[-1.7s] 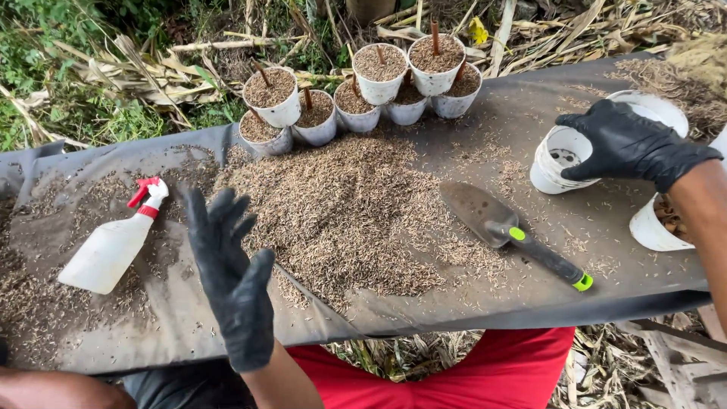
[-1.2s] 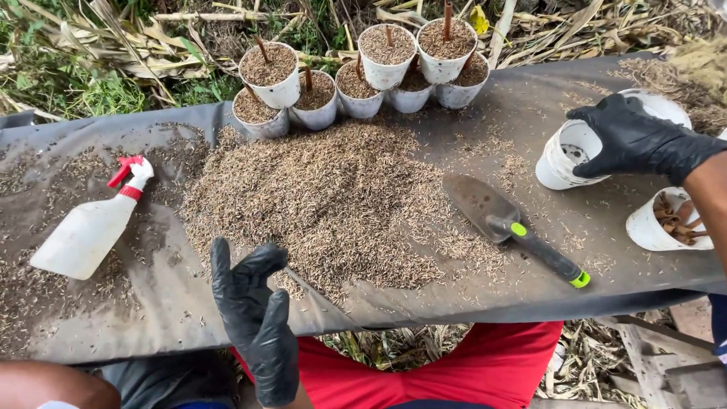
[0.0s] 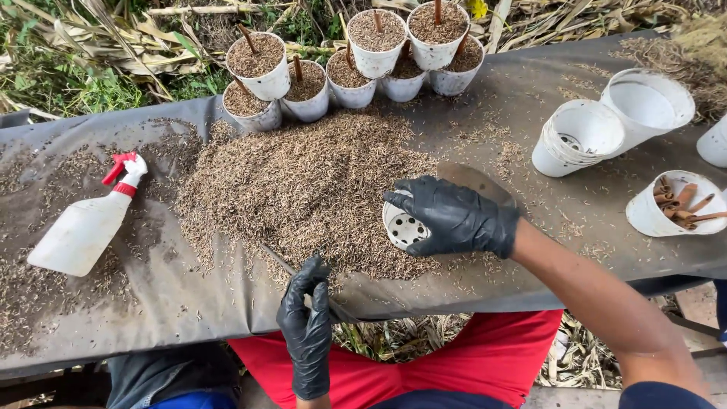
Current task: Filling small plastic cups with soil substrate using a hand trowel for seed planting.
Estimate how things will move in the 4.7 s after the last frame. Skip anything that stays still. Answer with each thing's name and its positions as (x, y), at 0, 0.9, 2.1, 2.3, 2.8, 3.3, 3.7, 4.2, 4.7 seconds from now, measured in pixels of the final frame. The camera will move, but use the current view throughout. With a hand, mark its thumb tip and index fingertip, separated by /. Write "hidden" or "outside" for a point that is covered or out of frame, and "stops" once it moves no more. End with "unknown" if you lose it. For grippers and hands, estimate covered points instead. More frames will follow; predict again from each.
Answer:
small white plastic cup with drainage holes: (406, 223) (416, 217) (416, 217) (416, 217) (416, 217) (421, 218) (394, 179) (402, 188) (410, 199)
hand trowel with black and green handle: (491, 195) (514, 210) (405, 165) (415, 163) (452, 160) (490, 163) (509, 156) (472, 176) (533, 142)
left hand: (320, 282)/(316, 263) (304, 168)/(293, 141) (367, 157)/(367, 132) (371, 159)/(371, 134) (414, 225)/(377, 151) (442, 238)/(390, 182) (419, 198)/(358, 144) (428, 205)/(373, 148) (433, 218)/(374, 163)
right hand: (408, 253)/(386, 189) (536, 227)/(552, 221) (429, 177)/(430, 158) (436, 178)/(439, 157) (476, 173)/(480, 152) (507, 179)/(514, 154) (536, 166)/(537, 136) (503, 152)/(497, 143) (598, 109)/(568, 89)

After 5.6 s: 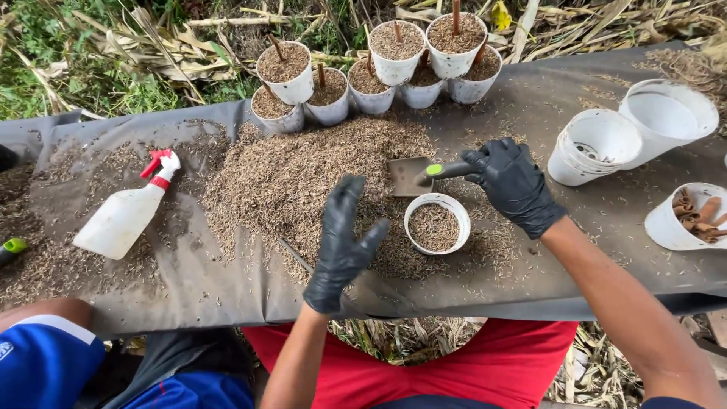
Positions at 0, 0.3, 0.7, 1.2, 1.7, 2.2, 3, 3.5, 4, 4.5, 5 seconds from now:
hand trowel with black and green handle: (433, 170) (451, 162) (510, 164) (520, 199) (548, 187) (535, 187) (504, 192) stops
left hand: (392, 218)/(363, 166) (383, 211)/(363, 172) (439, 260)/(403, 204) (462, 247)/(406, 190) (459, 250)/(411, 189) (457, 247)/(409, 188) (293, 333)/(288, 324) (334, 384)/(322, 372) (324, 383)/(317, 386) (299, 327)/(287, 327) (353, 345)/(350, 322)
right hand: (462, 176)/(469, 158) (482, 171)/(487, 148) (550, 174)/(550, 150) (582, 194)/(567, 172) (616, 190)/(610, 172) (575, 196)/(588, 185) (541, 224)/(555, 204) (552, 240)/(568, 215) (539, 243)/(571, 212) (531, 243)/(544, 219) (519, 264)/(520, 254)

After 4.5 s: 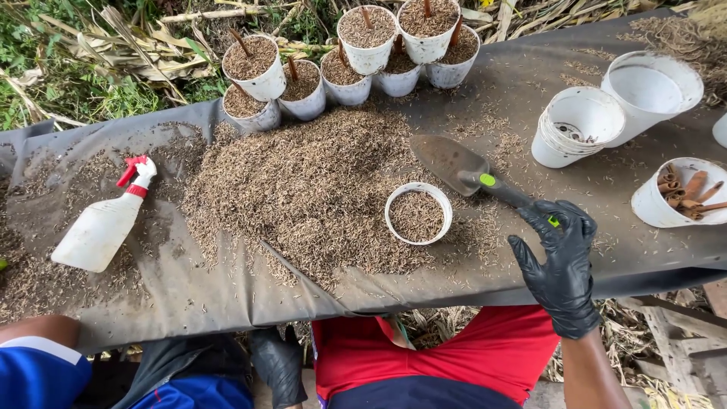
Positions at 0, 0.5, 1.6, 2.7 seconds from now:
left hand: (292, 328)/(280, 328) (347, 342)/(343, 319) (332, 349)/(328, 351) (320, 351)/(322, 361)
right hand: (513, 233)/(524, 208) (502, 255)/(502, 245) (422, 354)/(416, 340) (453, 345)/(451, 323)

